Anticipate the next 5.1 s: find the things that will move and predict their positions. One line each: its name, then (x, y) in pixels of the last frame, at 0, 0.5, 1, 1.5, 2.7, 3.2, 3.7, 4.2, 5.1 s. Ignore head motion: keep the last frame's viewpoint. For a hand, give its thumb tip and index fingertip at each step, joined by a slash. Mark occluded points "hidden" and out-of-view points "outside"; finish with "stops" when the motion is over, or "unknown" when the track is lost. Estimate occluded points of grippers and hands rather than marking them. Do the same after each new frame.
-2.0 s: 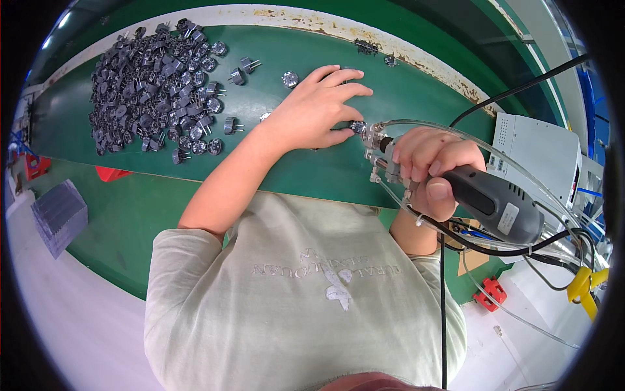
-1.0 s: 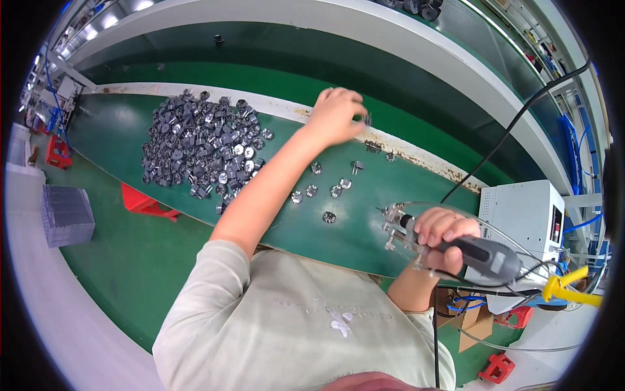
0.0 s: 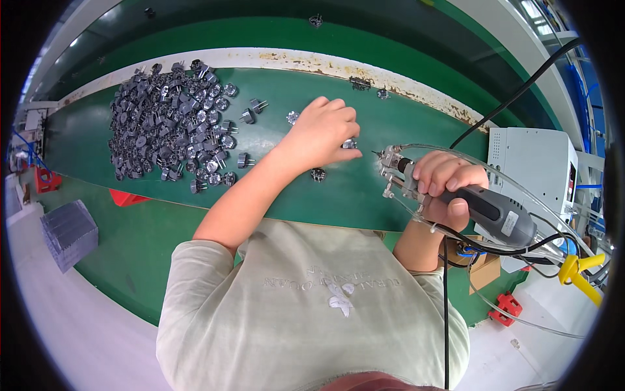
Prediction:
grey electric screwdriver: (490, 210) (479, 209) (473, 202) (454, 179) (466, 197) (446, 195) (494, 222) (477, 209) (472, 203)
black plug insert: (349, 145) (353, 149) (354, 148) (352, 151) hidden (349, 151) (349, 62) outside hidden
black plug insert: (328, 136) (328, 136) (328, 136) (328, 136) (328, 136) (328, 136) (328, 136) (347, 142) (356, 154)
left hand: (346, 150)/(357, 134) (346, 159)/(355, 142) (344, 155)/(350, 143) (344, 156)/(349, 144) unknown
right hand: (455, 210)/(453, 183) (434, 201)/(438, 183) (427, 194)/(431, 173) (376, 159)/(399, 153) (417, 195)/(420, 175) (365, 180)/(388, 171) (446, 222)/(451, 192) (421, 203)/(437, 180) (415, 191)/(426, 176)

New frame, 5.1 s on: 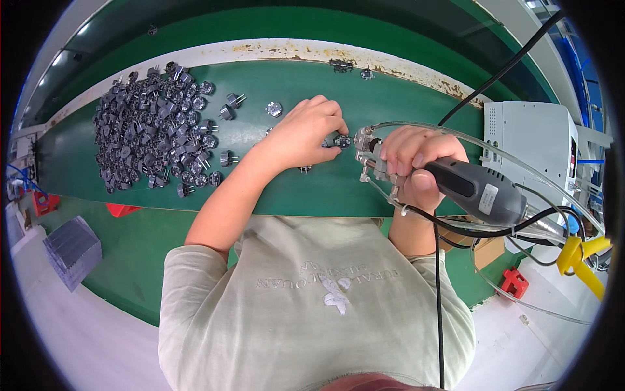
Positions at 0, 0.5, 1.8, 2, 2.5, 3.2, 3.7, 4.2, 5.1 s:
grey electric screwdriver: (471, 188) hidden (467, 194) (463, 193) (489, 202) (472, 198) (460, 199) (450, 191) (482, 208)
black plug insert: (342, 141) (339, 141) (335, 144) (332, 143) (332, 141) (332, 142) (331, 142) (340, 146) (324, 1)
left hand: (334, 151)/(341, 133) (337, 151)/(342, 133) (335, 150)/(344, 135) (335, 149)/(344, 134) (335, 148)/(343, 134) (335, 148)/(343, 134) (335, 149)/(343, 134) (334, 148)/(340, 137) (322, 148)/(336, 129)

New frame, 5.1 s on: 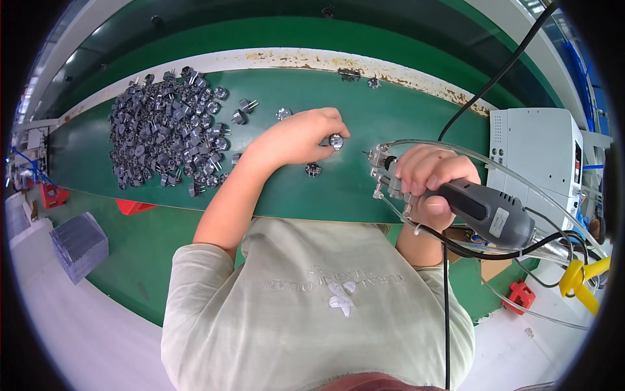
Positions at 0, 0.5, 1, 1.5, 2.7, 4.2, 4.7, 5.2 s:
grey electric screwdriver: (481, 208) (475, 195) (470, 186) (459, 183) (460, 190) (479, 182) (477, 190) (467, 181)
black plug insert: (336, 142) (337, 141) (337, 140) (335, 143) (333, 143) (316, 5) stops
black plug insert: (283, 114) (283, 114) (283, 114) (283, 114) (283, 114) (288, 114) (336, 134) (341, 142)
left hand: (330, 154)/(344, 136) (343, 153)/(355, 128) (340, 153)/(343, 136) (341, 152)/(344, 138) (340, 152)/(346, 138) (289, 124)/(298, 107) (332, 147)/(337, 128) (338, 151)/(341, 136)
right hand: (432, 216)/(433, 181) (422, 194)/(426, 169) (418, 185)/(420, 161) (382, 166)/(404, 157) (404, 196)/(411, 167) (415, 180)/(431, 153) (418, 177)/(424, 167) (404, 168)/(414, 159)

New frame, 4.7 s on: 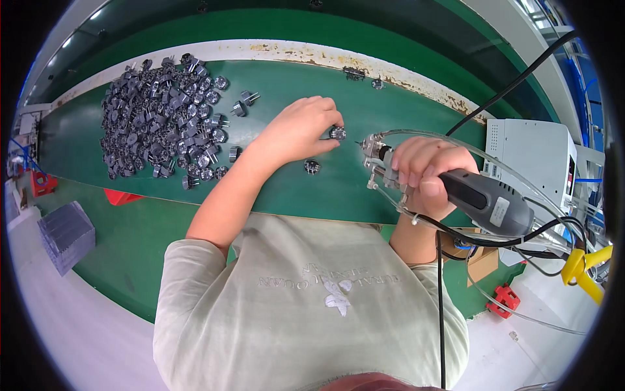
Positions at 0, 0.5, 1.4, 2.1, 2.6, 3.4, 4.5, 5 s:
grey electric screwdriver: (479, 198) (471, 190) (466, 189) (481, 207) (462, 196) (492, 218) (481, 205) (478, 201)
black plug insert: (311, 167) (311, 167) (311, 167) (311, 167) (311, 167) (311, 167) (335, 137) (345, 141)
right hand: (425, 182)/(430, 173) (412, 173)/(421, 164) (404, 171)/(413, 164) (431, 200)/(432, 180) (412, 191)/(411, 173) (428, 218)/(434, 188) (422, 205)/(429, 178) (429, 190)/(430, 172)

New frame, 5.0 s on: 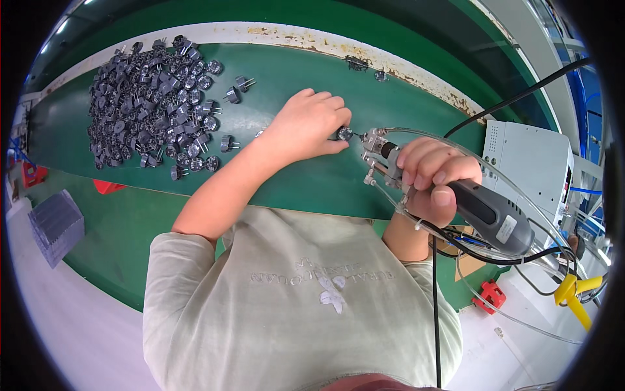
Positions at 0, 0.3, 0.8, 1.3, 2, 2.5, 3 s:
grey electric screwdriver: (484, 210) (479, 207) (475, 204) (465, 196) (476, 216) (468, 213) (462, 213)
right hand: (437, 196)/(438, 176) (430, 192)/(430, 172) (425, 190)/(427, 170) (386, 163)/(403, 162) (425, 213)/(427, 185) (413, 205)/(417, 181) (394, 201)/(410, 181)

